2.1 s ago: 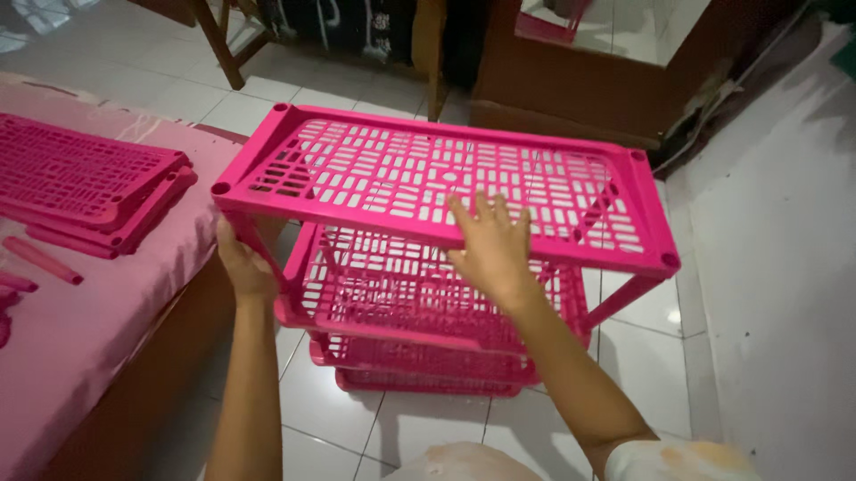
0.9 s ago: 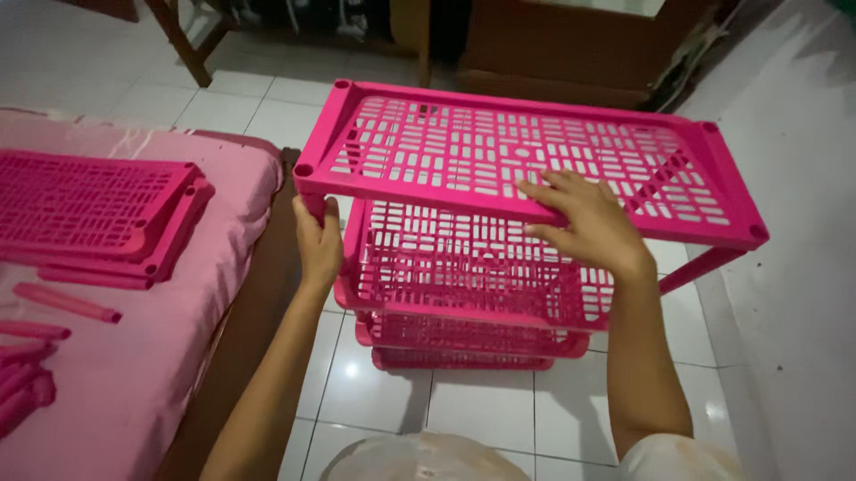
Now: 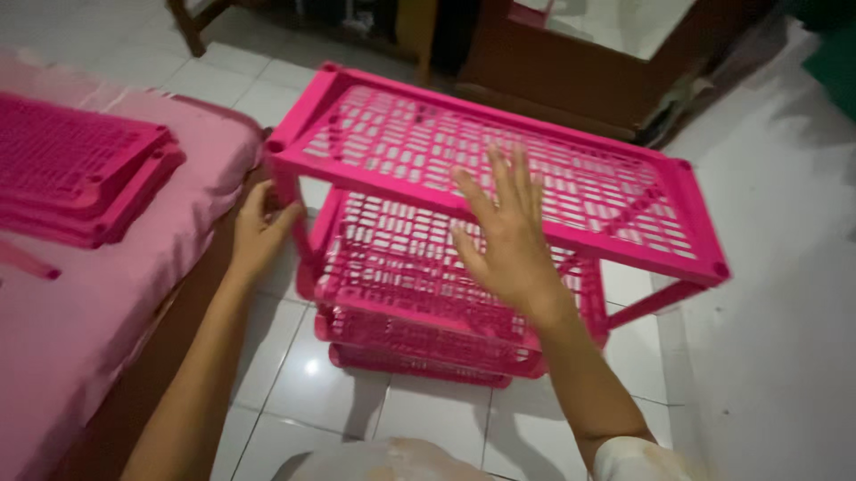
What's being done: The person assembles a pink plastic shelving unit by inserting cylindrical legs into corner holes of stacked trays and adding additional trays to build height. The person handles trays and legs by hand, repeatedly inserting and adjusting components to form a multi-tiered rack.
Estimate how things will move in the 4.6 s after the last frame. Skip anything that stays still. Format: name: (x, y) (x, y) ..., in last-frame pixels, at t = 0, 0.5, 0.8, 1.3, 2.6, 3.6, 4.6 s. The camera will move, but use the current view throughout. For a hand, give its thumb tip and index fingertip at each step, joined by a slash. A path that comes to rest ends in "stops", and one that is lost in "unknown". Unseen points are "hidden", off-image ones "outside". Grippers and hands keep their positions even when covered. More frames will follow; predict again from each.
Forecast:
pink cylindrical leg: (9, 280) (9, 280) (9, 280) (9, 280) outside outside outside
lighter pink cylindrical leg: (24, 262) (24, 262) (24, 262) outside (44, 334) (135, 126) (285, 120)
pink cylindrical leg: hidden outside outside outside outside (6, 66) (245, 71)
left hand: (295, 208)/(287, 186) (11, 308)/(5, 294) outside outside outside (114, 129)/(123, 117) (283, 113)/(289, 114)
right hand: (457, 229)/(457, 170) (120, 326)/(84, 308) (34, 351)/outside outside outside outside/(191, 32) (298, 88)/(315, 66)

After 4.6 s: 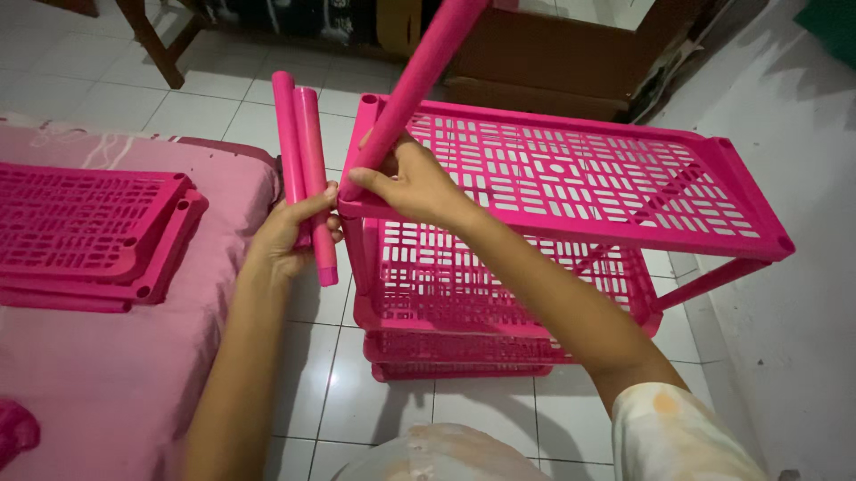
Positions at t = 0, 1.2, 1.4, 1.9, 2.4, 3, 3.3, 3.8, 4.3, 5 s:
pink multi-tier plastic rack: (542, 234) (541, 233) (546, 231) (552, 220) (550, 220) (555, 208) (585, 215) stops
pink cylindrical leg: (412, 83) (348, 90) (362, 75) (380, 59) (382, 56) (374, 79) (466, 77) stops
lighter pink cylindrical leg: (317, 184) (316, 181) (329, 174) (342, 173) (329, 181) (259, 133) (275, 55) (396, 36) (504, 77) (498, 46)
pink cylindrical leg: (292, 158) (281, 148) (295, 142) (310, 143) (302, 151) (226, 84) outside (362, 4) (373, 98) (395, 73)
left hand: (331, 192)/(333, 188) (338, 195)/(335, 184) (350, 188)/(348, 177) (360, 186)/(359, 176) (347, 196)/(340, 185) (289, 152)/(279, 151) (286, 65)/(290, 90) (387, 49)/(389, 83) (398, 158)/(380, 162) (428, 141)/(409, 141)
right hand: (353, 174)/(363, 148) (341, 194)/(352, 143) (353, 184)/(366, 141) (364, 187)/(380, 145) (355, 192)/(368, 161) (370, 220)/(357, 173) (402, 132)/(387, 131) (402, 78)/(388, 100) (439, 109)/(450, 101) (441, 90)/(442, 84)

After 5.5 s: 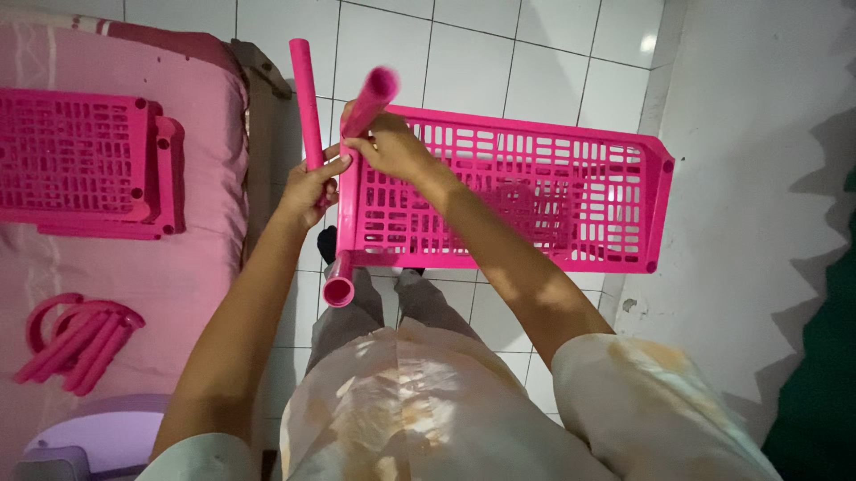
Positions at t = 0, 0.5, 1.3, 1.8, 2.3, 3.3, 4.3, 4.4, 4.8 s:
lighter pink cylindrical leg: (366, 107) (340, 104) (326, 90) stops
pink cylindrical leg: (309, 114) (309, 113) (197, 180) (406, 196) (587, 229) (702, 178) (644, 170) (644, 170) (650, 176)
left hand: (347, 160)/(346, 150) (346, 161)/(345, 151) (187, 228)/(223, 227) (362, 339)/(375, 298) (522, 313)/(518, 284) (552, 291)/(531, 229) stops
right hand: (347, 141)/(347, 129) (339, 142)/(343, 112) (343, 161)/(347, 132) (368, 307)/(345, 261) (587, 278)/(565, 271) (670, 210)/(689, 194) (650, 218)/(669, 210) (648, 218)/(666, 209) (637, 230)/(694, 210)

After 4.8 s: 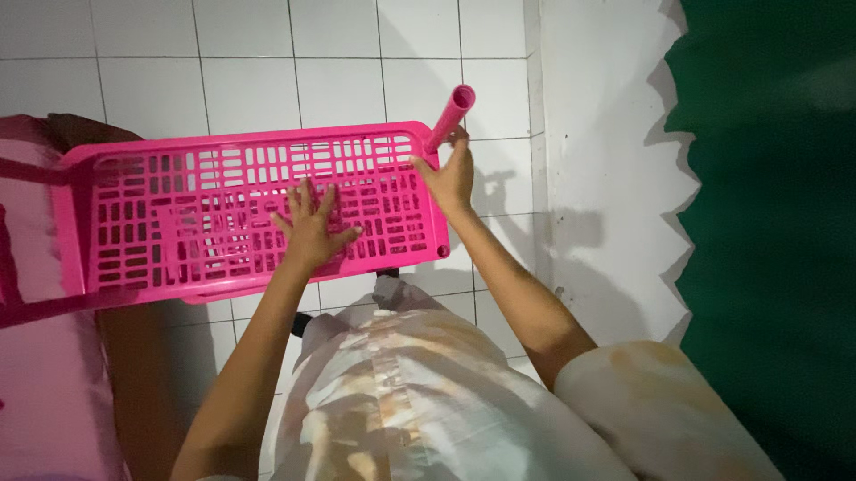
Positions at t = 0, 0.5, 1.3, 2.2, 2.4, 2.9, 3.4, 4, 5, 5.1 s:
pink cylindrical leg: (448, 120) (522, 39) stops
left hand: (363, 234)/(333, 187) (296, 272)/(285, 244) outside outside outside outside outside outside outside outside
right hand: (412, 158)/(450, 127) (281, 241)/(282, 229) (13, 429)/outside outside outside outside outside outside outside outside

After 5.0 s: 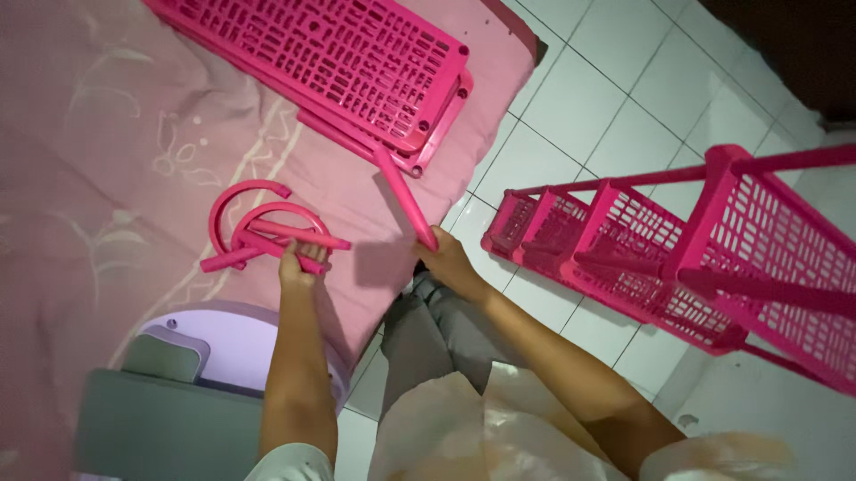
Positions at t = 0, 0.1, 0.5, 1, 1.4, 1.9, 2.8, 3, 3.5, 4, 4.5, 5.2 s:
pink cylindrical leg: (405, 198) (416, 197) (440, 200) (689, 337) outside outside outside outside outside outside outside outside
pink cylindrical leg: (301, 235) (380, 223) stops
pink cylindrical leg: (281, 253) (284, 250) (333, 208) stops
left hand: (291, 232)/(305, 226) (292, 232)/(303, 230) (309, 216)/(313, 218) (598, 329)/(607, 316) (766, 417)/(775, 405) (792, 393)/(820, 364) (796, 395)/(808, 350) (781, 392)/(805, 352) (746, 379)/(798, 350) stops
right hand: (415, 246)/(418, 244) (421, 244)/(423, 242) (441, 250)/(440, 248) (614, 349)/(621, 328) (834, 458)/(855, 460) outside outside outside outside outside outside outside

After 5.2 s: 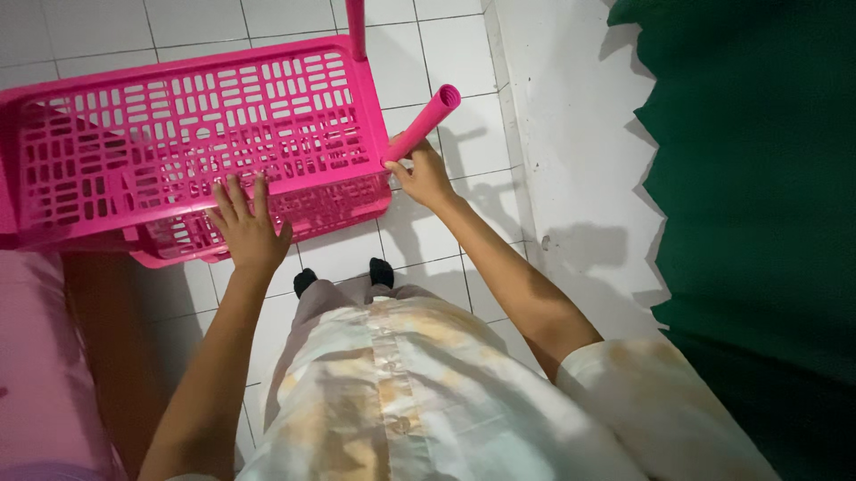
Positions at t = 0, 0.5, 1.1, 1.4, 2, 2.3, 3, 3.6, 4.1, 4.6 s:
pink cylindrical leg: (421, 127) (381, 135) (395, 138) (396, 136) (398, 158) (421, 142) stops
left hand: (286, 222)/(258, 174) (288, 222)/(257, 175) (293, 226)/(262, 175) (289, 227)/(264, 178) (280, 225)/(266, 179) (289, 220)/(266, 178) (81, 376)/(53, 357) outside outside outside
right hand: (386, 163)/(391, 144) (378, 168)/(384, 150) (381, 169)/(390, 154) (380, 172)/(387, 150) (383, 186)/(388, 169) (393, 189)/(420, 169) (114, 314)/(113, 304) outside outside outside

